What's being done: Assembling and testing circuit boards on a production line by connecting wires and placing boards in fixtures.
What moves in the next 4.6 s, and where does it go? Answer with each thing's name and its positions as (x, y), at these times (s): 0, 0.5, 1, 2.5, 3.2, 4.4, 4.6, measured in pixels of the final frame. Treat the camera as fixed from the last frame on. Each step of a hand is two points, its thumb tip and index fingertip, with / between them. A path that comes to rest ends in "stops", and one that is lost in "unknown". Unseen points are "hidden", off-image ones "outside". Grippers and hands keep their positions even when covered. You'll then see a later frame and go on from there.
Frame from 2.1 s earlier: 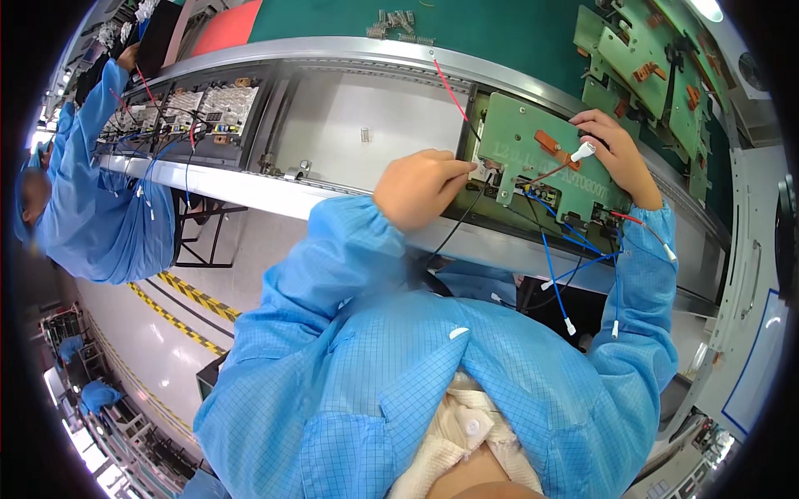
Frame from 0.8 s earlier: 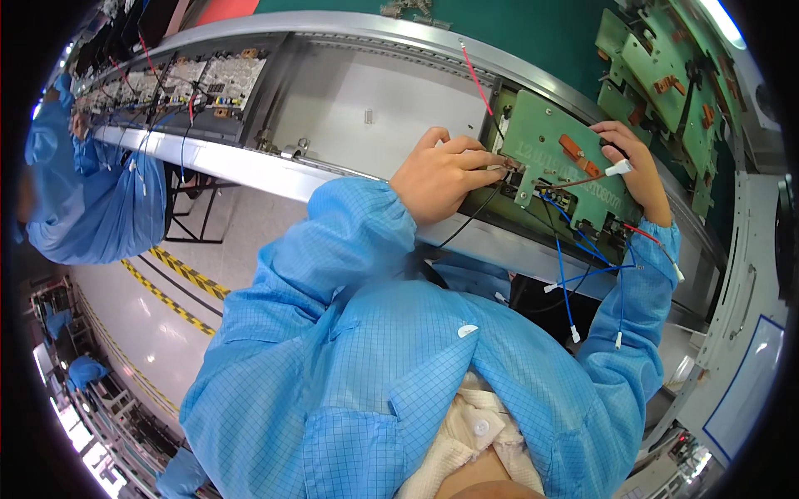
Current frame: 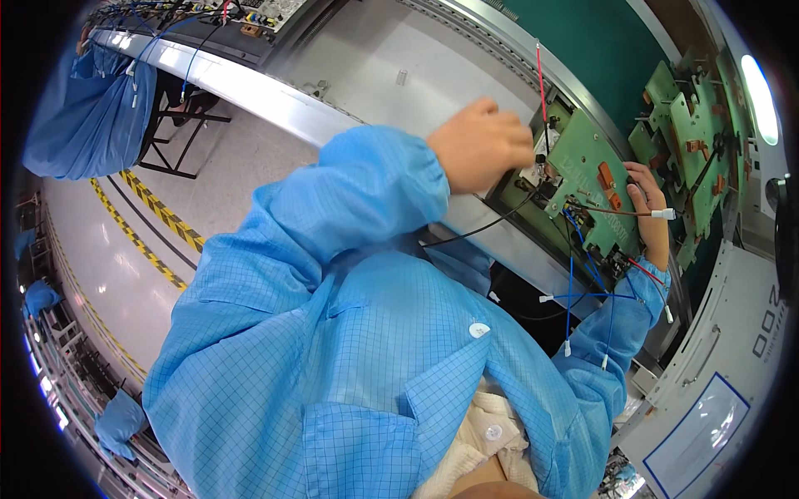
green circuit board fixture with orange clamps: (589, 197) (591, 197) (588, 197) (571, 199) (575, 195) (564, 184) (570, 187)
red wire with ring terminal: (542, 87) (538, 99) (544, 101) (540, 68) stops
left hand: (505, 159)/(530, 155) (522, 99)/(534, 107) (525, 101)/(538, 110) (518, 150)/(558, 110) (522, 170)/(571, 115) (350, 142)/(352, 144) (365, 137)/(365, 132)
right hand: (628, 184)/(622, 176) (628, 183)/(622, 173) (627, 182)/(620, 174) (603, 195)/(612, 160) (614, 187)/(620, 173) (616, 288)/(610, 294) (623, 293)/(616, 298)

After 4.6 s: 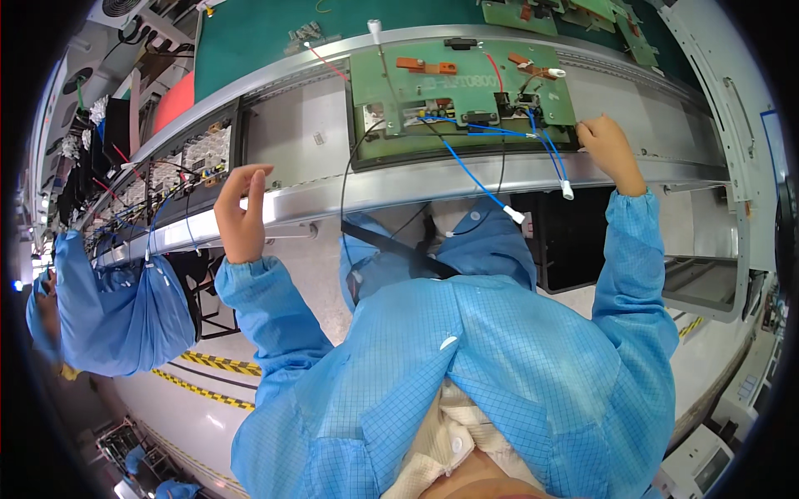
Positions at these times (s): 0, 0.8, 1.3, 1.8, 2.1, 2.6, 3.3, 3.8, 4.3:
red wire with ring terminal: (328, 64) (332, 63) (342, 63) (343, 64) (341, 62) (327, 91) (372, 131) (342, 164) (342, 164)
left hand: (261, 173)/(267, 171) (324, 56)/(333, 57) (329, 54)/(338, 57) (332, 52)/(337, 58) (327, 58)/(335, 57) (316, 85)/(319, 91) (369, 137)/(367, 126) (364, 127)/(378, 115) (369, 121)/(378, 111)
right hand: (581, 124)/(586, 136) (500, 140)/(483, 114) (490, 139)/(488, 118) (489, 129)/(489, 110) (492, 127)/(494, 108) (494, 130)/(497, 112) (494, 129)/(504, 108) (499, 131)/(509, 110) (502, 134)/(505, 110)

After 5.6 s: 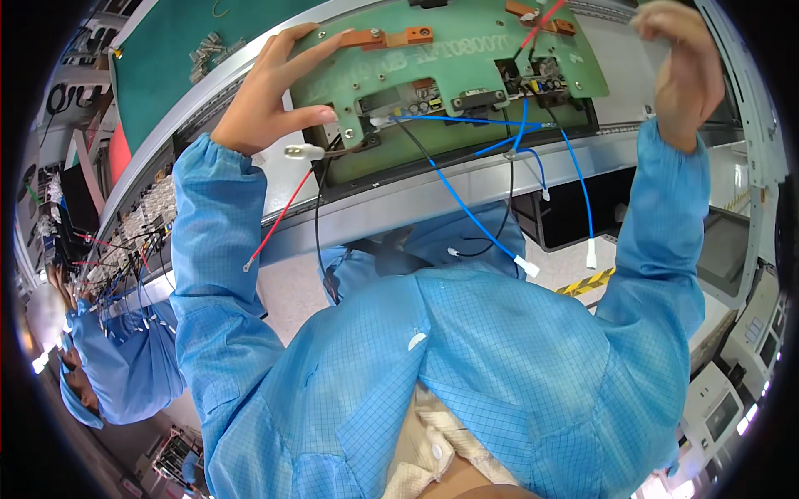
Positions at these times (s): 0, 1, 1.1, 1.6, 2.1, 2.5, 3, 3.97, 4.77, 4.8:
green circuit board fixture with orange clamps: (443, 75) (461, 81) (472, 79) (474, 73) (473, 71) (473, 73) (468, 70) (468, 76) stops
left hand: (333, 122)/(340, 38) (362, 116)/(359, 24) (368, 117)/(363, 22) (371, 116)/(369, 18) (361, 136)/(370, 14) (356, 136)/(373, 13) (366, 136)/(376, 17) (387, 140)/(386, 22) (403, 132)/(397, 20) (403, 134)/(395, 19)

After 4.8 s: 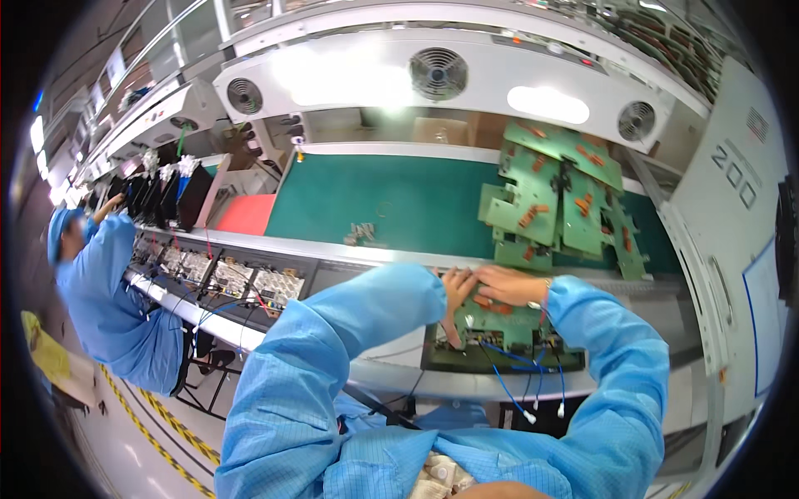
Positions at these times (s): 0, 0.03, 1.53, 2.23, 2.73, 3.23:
green circuit board fixture with orange clamps: (502, 327) (501, 326) (494, 329) (446, 319) (462, 313) (472, 319)
left hand: (452, 348)/(476, 276) (452, 349)/(475, 275) (399, 365)/(412, 326) (367, 317)/(374, 313) (378, 322)/(383, 314) (390, 343)/(398, 324)
right hand: (482, 294)/(475, 281) (482, 295)/(476, 280) (569, 336)/(567, 322) (538, 330)/(538, 316) (599, 336)/(600, 318) (539, 381)/(543, 341)

